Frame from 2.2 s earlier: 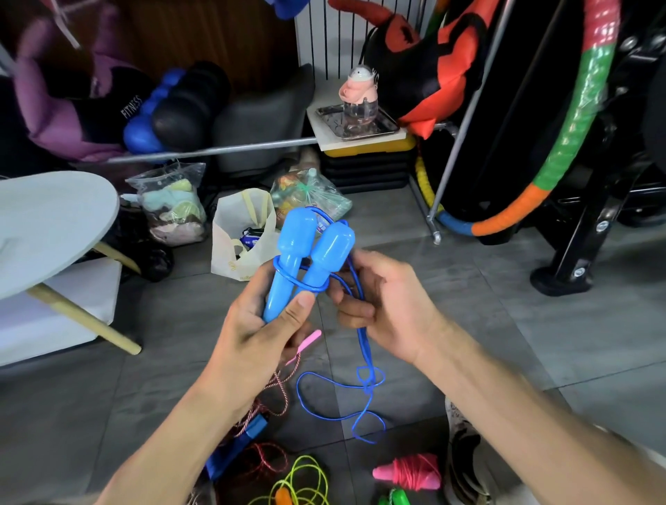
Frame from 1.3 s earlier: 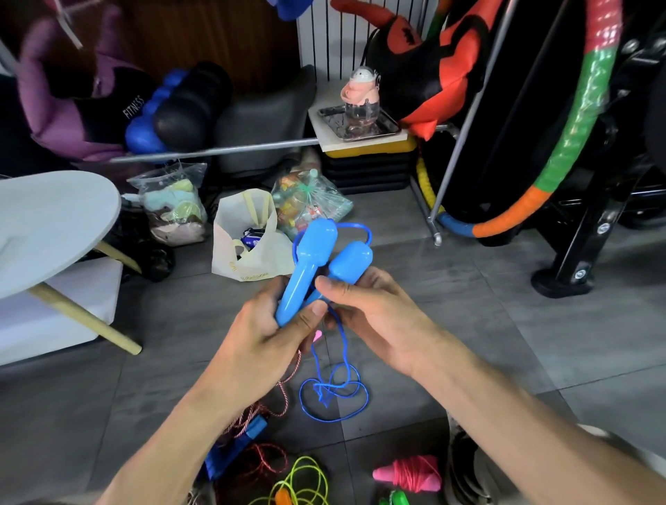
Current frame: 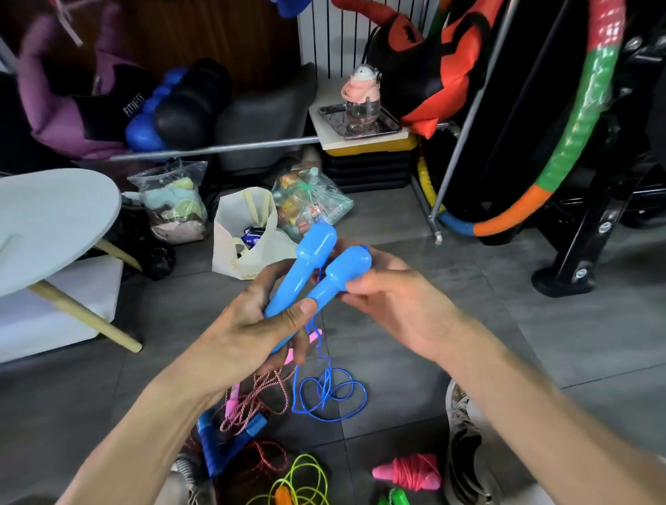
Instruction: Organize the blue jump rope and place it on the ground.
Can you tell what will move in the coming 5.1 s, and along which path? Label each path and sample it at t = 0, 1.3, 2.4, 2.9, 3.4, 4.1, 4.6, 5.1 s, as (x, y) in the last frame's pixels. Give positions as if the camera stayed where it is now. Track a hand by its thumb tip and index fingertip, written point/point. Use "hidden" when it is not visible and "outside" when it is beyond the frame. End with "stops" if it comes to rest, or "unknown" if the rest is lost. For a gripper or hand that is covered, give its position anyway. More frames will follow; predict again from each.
light blue jump rope: (310, 283) (366, 349) (323, 300) (376, 367) (303, 272) (326, 325) (382, 356) (303, 282)
left hand: (320, 298)/(319, 277) (358, 362)/(341, 361) (324, 321)/(302, 335) (376, 390)/(339, 390) (312, 308)/(297, 322) (311, 338)/(306, 332) (365, 371)/(343, 383) (309, 309)/(301, 317)
right hand: (345, 286)/(320, 257) (355, 316)/(373, 303) (364, 326)/(371, 332) (343, 346)/(357, 324) (324, 303)/(322, 308) (358, 357)/(361, 358) (350, 334)/(359, 334) (326, 308)/(311, 314)

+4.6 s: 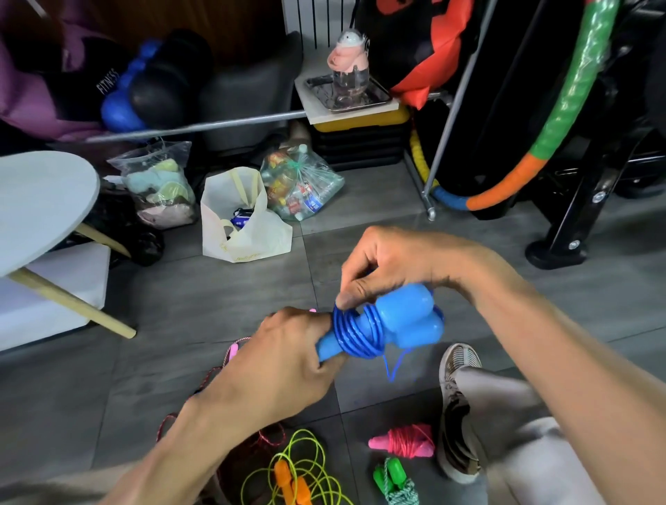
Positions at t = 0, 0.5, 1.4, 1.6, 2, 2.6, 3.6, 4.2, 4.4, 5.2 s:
light blue jump rope: (366, 330) (284, 258) (301, 251) (297, 247) (289, 238) (307, 233) (354, 326) (263, 228) (278, 245) (299, 244)
left hand: (350, 345)/(326, 358) (291, 285)/(283, 293) (319, 293)/(316, 308) (306, 288)/(310, 312) (303, 277)/(290, 307) (309, 290)/(290, 314) (325, 348)/(311, 338) (270, 271)/(242, 296) (271, 305)/(257, 300) (295, 283)/(307, 305)
right hand: (334, 309)/(343, 309) (310, 284)/(295, 290) (286, 251)/(295, 289) (286, 248)/(291, 280) (288, 282)/(284, 280) (273, 236)/(301, 276) (320, 298)/(353, 278) (301, 267)/(293, 276) (271, 277)/(274, 282) (285, 227)/(296, 286)

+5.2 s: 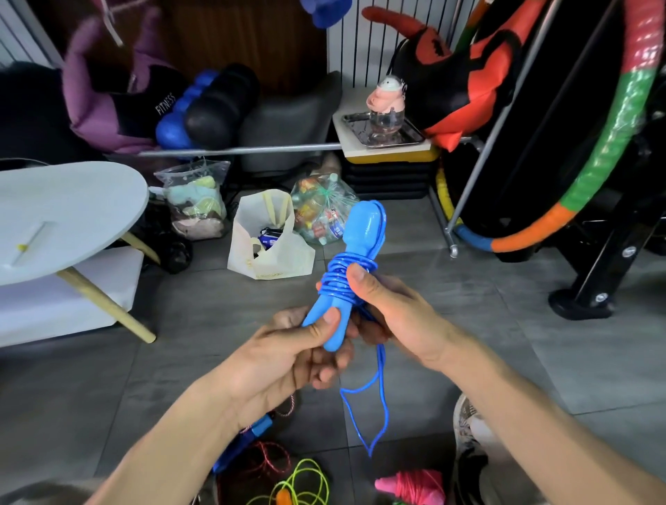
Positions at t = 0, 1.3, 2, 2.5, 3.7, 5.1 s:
light blue jump rope: (347, 277) (401, 340) (379, 368) (386, 342) (308, 258) (429, 369)
left hand: (340, 313)/(348, 335) (375, 367)/(371, 364) (334, 361)/(353, 349) (354, 357)/(342, 356) (305, 282)/(306, 297) (397, 392)/(390, 386)
right hand: (340, 261)/(336, 314) (373, 307)/(374, 302) (386, 320)/(385, 319) (388, 300)/(385, 297) (386, 313)/(399, 320) (375, 300)/(378, 296)

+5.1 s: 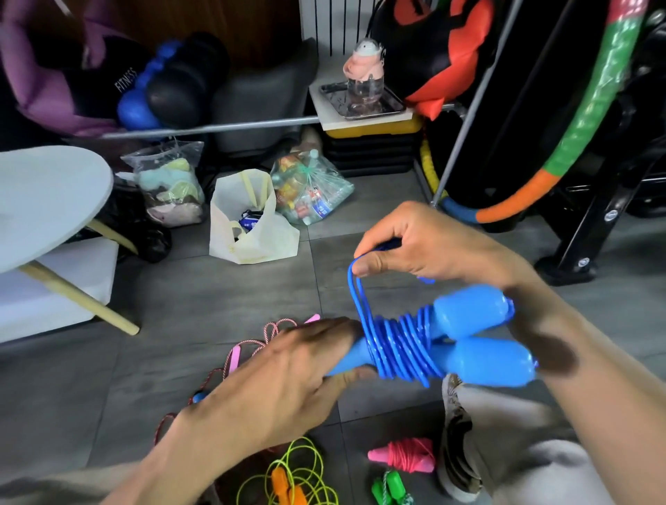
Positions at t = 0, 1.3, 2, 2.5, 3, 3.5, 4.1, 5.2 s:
light blue jump rope: (408, 346) (282, 271) (294, 271) (313, 273) (296, 299) outside outside outside
left hand: (374, 371)/(366, 365) (319, 336)/(334, 268) (300, 301)/(277, 262) (320, 325)/(320, 231) (294, 282)/(296, 271) outside/(291, 494) outside outside
right hand: (350, 277)/(354, 273) (297, 281)/(288, 309) (324, 285)/(324, 282) (312, 278)/(328, 271) (322, 269)/(315, 259) outside outside/(341, 473) outside/(327, 486)

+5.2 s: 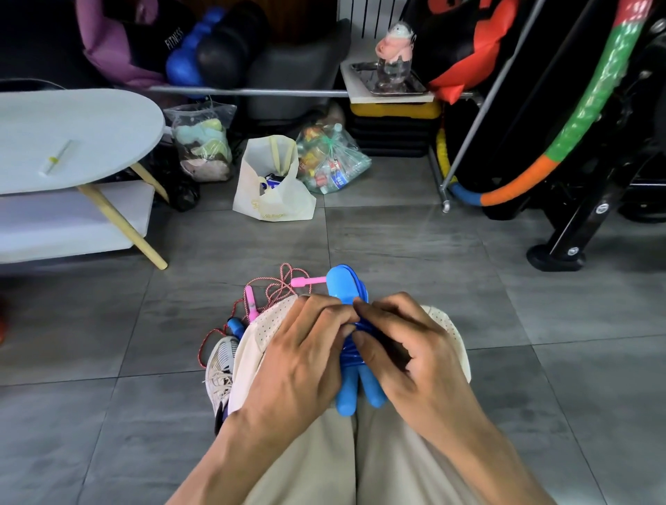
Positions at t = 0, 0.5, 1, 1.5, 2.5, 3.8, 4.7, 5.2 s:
left hand: (340, 318)/(352, 315) (332, 313)/(347, 313) (335, 327)/(337, 319) (332, 321)/(343, 304) (348, 324)/(339, 347) (346, 319)/(351, 312) (355, 324)/(348, 323) (352, 327)/(351, 326)
right hand: (361, 331)/(352, 303) (362, 326)/(360, 311) (365, 330)/(367, 321) (363, 323)/(357, 315) (375, 310)/(360, 310) (376, 324)/(366, 325) (376, 312)/(373, 309) (369, 314)/(368, 318)

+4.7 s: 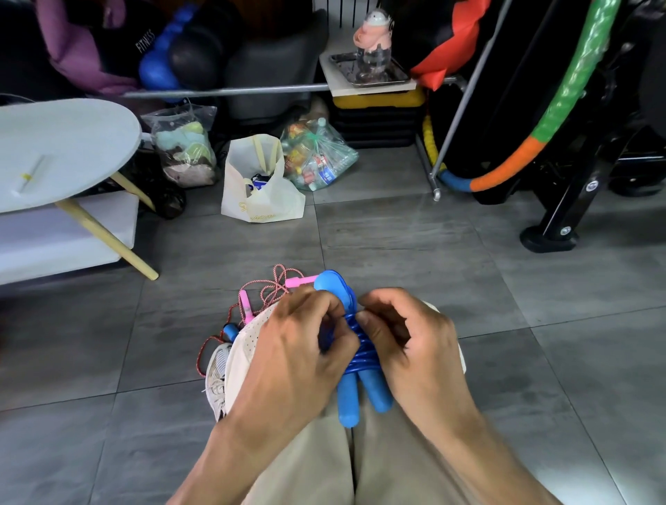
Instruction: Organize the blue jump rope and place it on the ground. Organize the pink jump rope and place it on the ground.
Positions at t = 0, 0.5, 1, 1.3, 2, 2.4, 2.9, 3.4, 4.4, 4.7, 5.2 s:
light blue jump rope: (354, 349) (349, 353) (348, 355) (355, 350) (367, 310) (364, 288) (378, 325) (364, 335) (382, 329) stops
pink jump rope with striped cord: (271, 291) (271, 291) (271, 291) (271, 291) (271, 291) (271, 291) (271, 291) (271, 291) (304, 227) (301, 174) (314, 204)
left hand: (344, 330)/(337, 329) (341, 332)/(340, 332) (377, 320)/(341, 327) (383, 309)/(338, 320) (391, 345)/(384, 269) (392, 312)/(378, 261) (322, 343)/(322, 332) (289, 336)/(292, 332) (313, 231)/(309, 231) (320, 150)/(322, 120) (333, 191)/(337, 189)
right hand: (365, 315)/(362, 312) (358, 317)/(358, 322) (376, 330)/(361, 326) (373, 317)/(365, 316) (422, 274)/(404, 266) (364, 281)/(374, 260) (381, 342)/(385, 321) (368, 336)/(366, 320) (300, 259)/(300, 251) (319, 207)/(321, 158) (364, 151)/(355, 163)

